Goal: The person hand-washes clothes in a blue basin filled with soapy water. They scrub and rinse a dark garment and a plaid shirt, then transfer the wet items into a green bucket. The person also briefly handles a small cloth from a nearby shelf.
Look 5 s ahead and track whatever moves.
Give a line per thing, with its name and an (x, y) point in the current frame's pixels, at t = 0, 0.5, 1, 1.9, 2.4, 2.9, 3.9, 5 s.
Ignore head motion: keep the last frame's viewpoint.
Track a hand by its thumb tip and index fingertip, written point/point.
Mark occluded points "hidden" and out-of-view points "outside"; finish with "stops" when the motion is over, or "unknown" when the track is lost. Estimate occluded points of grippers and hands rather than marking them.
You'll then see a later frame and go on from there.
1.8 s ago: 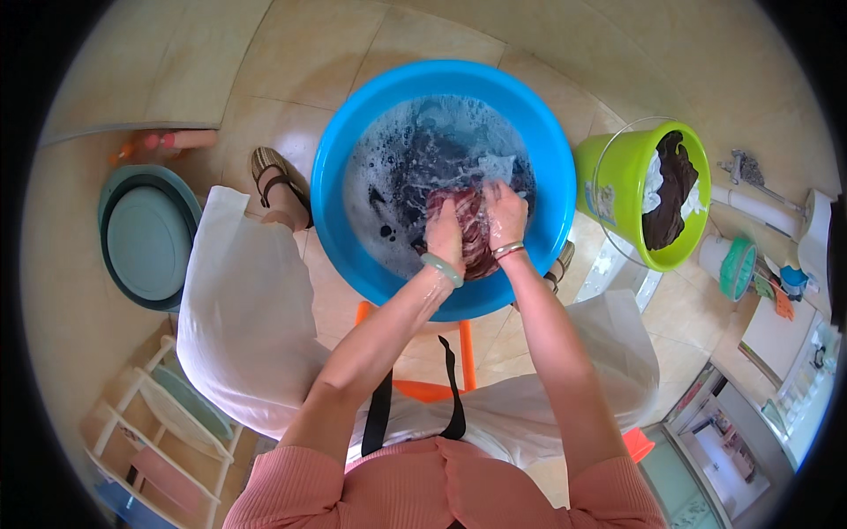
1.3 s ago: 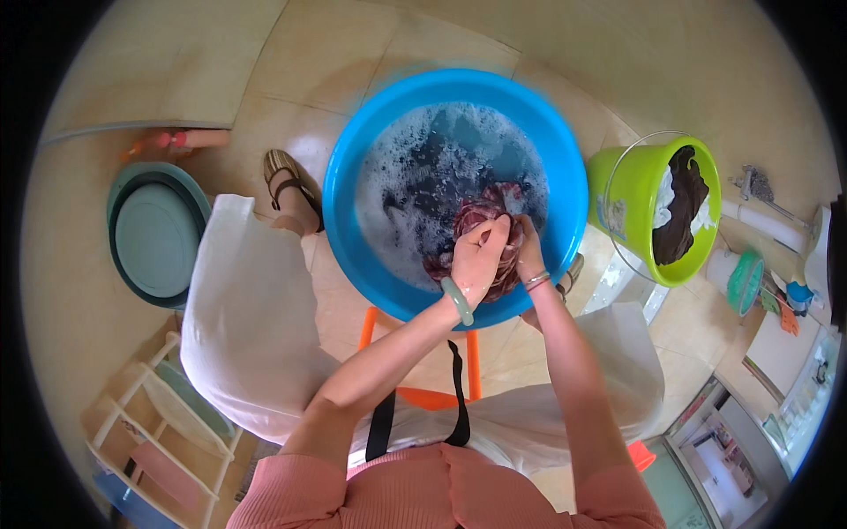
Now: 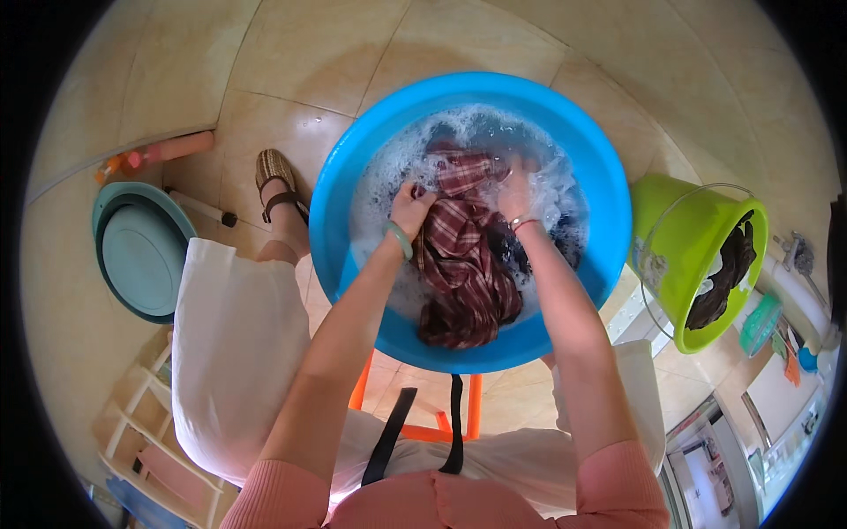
red plaid shirt: (462, 251) (499, 245) (491, 268) (496, 249) (487, 270) (494, 274) (489, 271) (497, 274)
left hand: (436, 188)/(423, 174) (471, 211)/(489, 206) (463, 206)/(460, 202) (479, 223)/(498, 221) (501, 248)/(492, 250) (495, 237)/(505, 238) (481, 237)/(492, 230) (485, 238)/(497, 232)
right hand: (497, 181)/(509, 157) (416, 305)/(432, 293) (519, 170)/(526, 178) (475, 301)/(481, 278) (478, 248)/(487, 256) (478, 267)/(489, 271) (470, 263)/(482, 267) (470, 267)/(480, 267)

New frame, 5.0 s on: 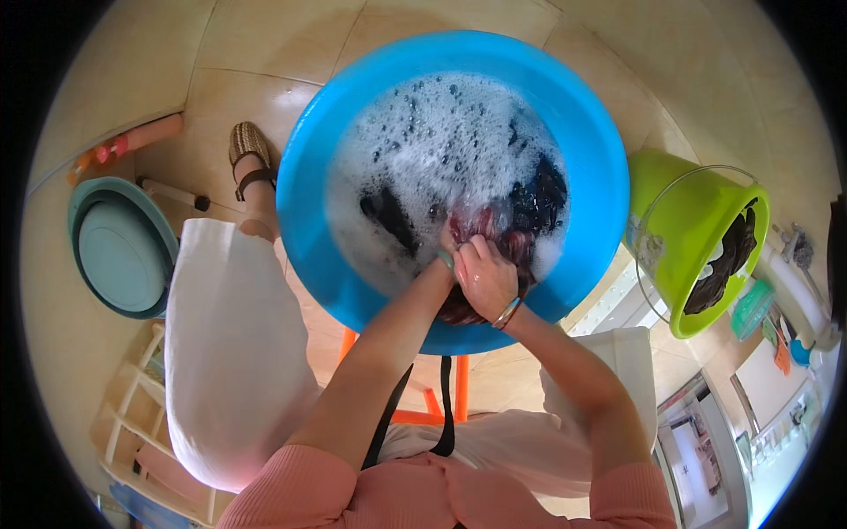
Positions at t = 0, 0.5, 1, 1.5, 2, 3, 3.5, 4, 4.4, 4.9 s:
red plaid shirt: (487, 251) (479, 266) (485, 272) (484, 264) (482, 260) (468, 249) (474, 272) (565, 334) (520, 284) (512, 374)
left hand: (475, 212)/(488, 206) (479, 211)/(486, 210) (462, 197)/(477, 196) (459, 194)/(473, 196) (474, 210)/(496, 222) (408, 213)/(411, 196) (464, 264)/(430, 197) (622, 527)/(695, 486) (491, 340)/(512, 331) (550, 420)/(599, 397)
right hand: (459, 244)/(469, 244) (457, 226)/(468, 226) (468, 181)/(474, 180) (473, 161)/(478, 164) (432, 321)/(432, 301) (602, 186)/(574, 193) (516, 270)/(518, 256) (620, 416)/(652, 365) (600, 328)/(618, 286) (605, 456)/(601, 415)

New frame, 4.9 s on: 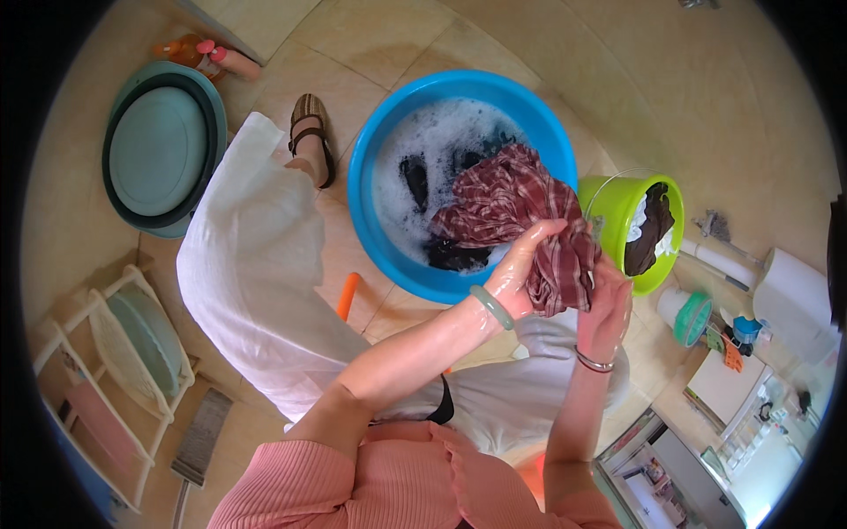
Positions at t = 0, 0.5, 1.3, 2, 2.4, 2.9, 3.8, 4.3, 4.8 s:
red plaid shirt: (527, 214) (536, 233) (543, 190) (499, 223) (511, 237) (508, 235) (515, 233) (529, 237) (515, 242)
left hand: (558, 219)/(579, 217) (512, 244)/(566, 238) (549, 290)/(540, 286) (499, 188)/(514, 193) (516, 211)/(523, 219) (505, 231)/(491, 204) (519, 186)/(526, 200) (566, 245)/(539, 193) (544, 258)/(521, 212)
right hand: (599, 280)/(585, 254) (564, 209)/(519, 185) (531, 202)/(532, 213) (490, 269)/(513, 225) (528, 226)/(521, 207) (530, 183)/(535, 166) (577, 189)/(549, 162) (559, 178)/(554, 154) (537, 170)/(534, 198)

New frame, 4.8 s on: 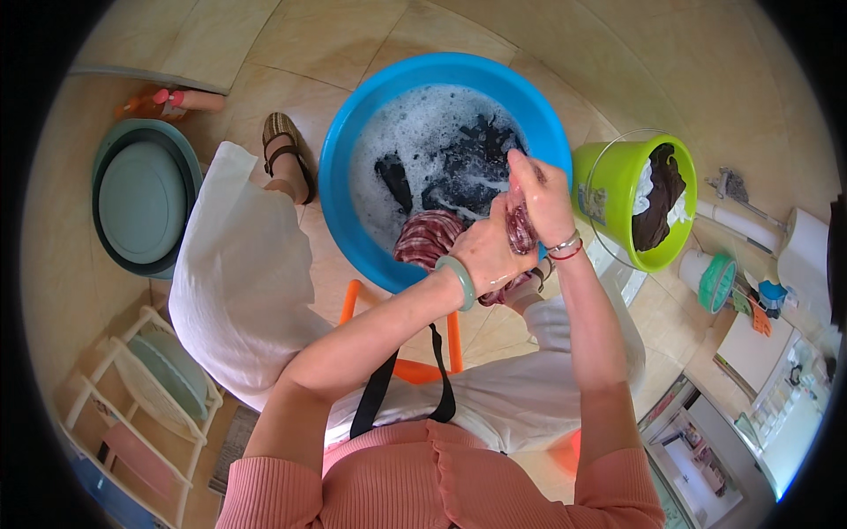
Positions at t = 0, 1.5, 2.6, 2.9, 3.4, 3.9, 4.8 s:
red plaid shirt: (503, 235) (673, 213) (657, 219) stops
left hand: (535, 252)/(506, 202) (693, 189)/(657, 147) unknown
right hand: (512, 155)/(513, 187) (688, 233)/(697, 228) unknown

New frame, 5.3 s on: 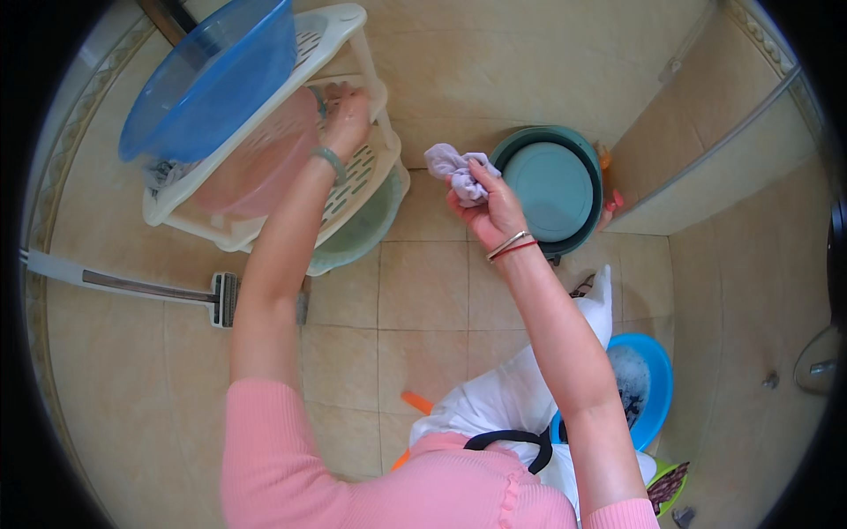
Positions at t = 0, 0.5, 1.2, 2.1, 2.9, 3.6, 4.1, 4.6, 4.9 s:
black garment: (630, 401) (630, 401) (630, 401) (630, 401) (630, 401) (630, 401) (623, 413) (660, 426) (675, 417)
small lilac cloth: (461, 173) (456, 198) (357, 272) (614, 306) (564, 405) (540, 405) hidden hidden hidden
small beige cloth: (349, 97) (374, 97) (367, 210) (617, 247) (579, 406) (539, 396) (546, 400) (580, 395) (607, 389)
small grey-blue cloth: (163, 175) (163, 175) (151, 181) (576, 248) (570, 395) (541, 381) (544, 385) (570, 390) hidden
left hand: (362, 106)/(364, 90) (376, 105)/(373, 106) (166, 173)/(135, 182) (562, 251)/(583, 209) (553, 398)/(580, 394) (533, 400)/(535, 395) (536, 410)/(537, 414) (600, 416)/(589, 424) (602, 420)/(592, 428)
right hand: (475, 159)/(467, 158) (473, 173)/(455, 170) (382, 201)/(370, 202) (646, 251)/(604, 228) (547, 406)/(569, 400) (559, 408)/(558, 407) (588, 415)/(589, 418) (652, 447)/(645, 443) (651, 451)/(646, 451)

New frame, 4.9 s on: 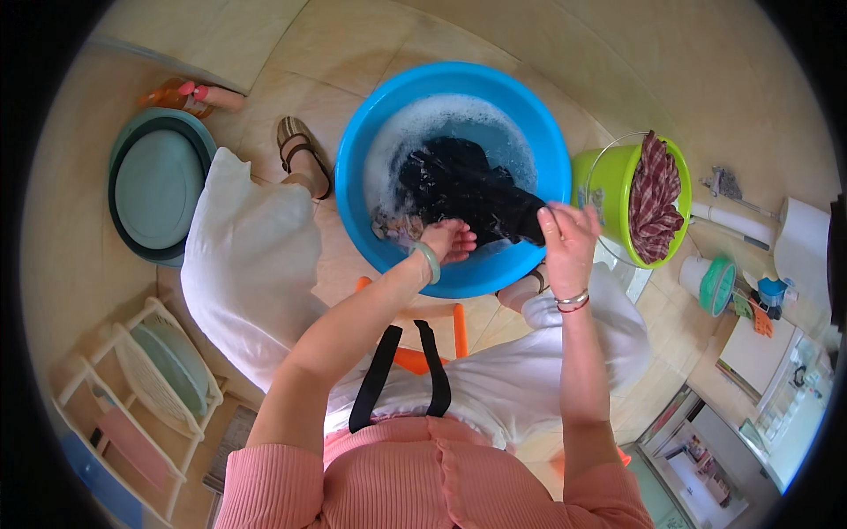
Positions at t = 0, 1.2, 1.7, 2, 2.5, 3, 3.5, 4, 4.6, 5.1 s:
black garment: (470, 192) (457, 181) (461, 181) (458, 190) (454, 191) (476, 189) (461, 174) (465, 175) (468, 173) (473, 177)
left hand: (466, 214)/(472, 229) (443, 210)/(450, 209) (434, 209)/(462, 220) (475, 212)/(471, 219) (477, 244)/(449, 257) (459, 159)/(459, 165) (457, 184)/(461, 174) (443, 188)/(448, 202) (445, 193)/(454, 202) (456, 194)/(467, 209)
right hand: (551, 209)/(548, 211) (442, 216)/(446, 222) (441, 219)/(447, 226) (502, 193)/(492, 209) (488, 167)/(493, 174) (500, 225)/(514, 207) (424, 233)/(427, 207) (444, 208)/(449, 221) (450, 196)/(454, 212) (469, 193)/(470, 204)

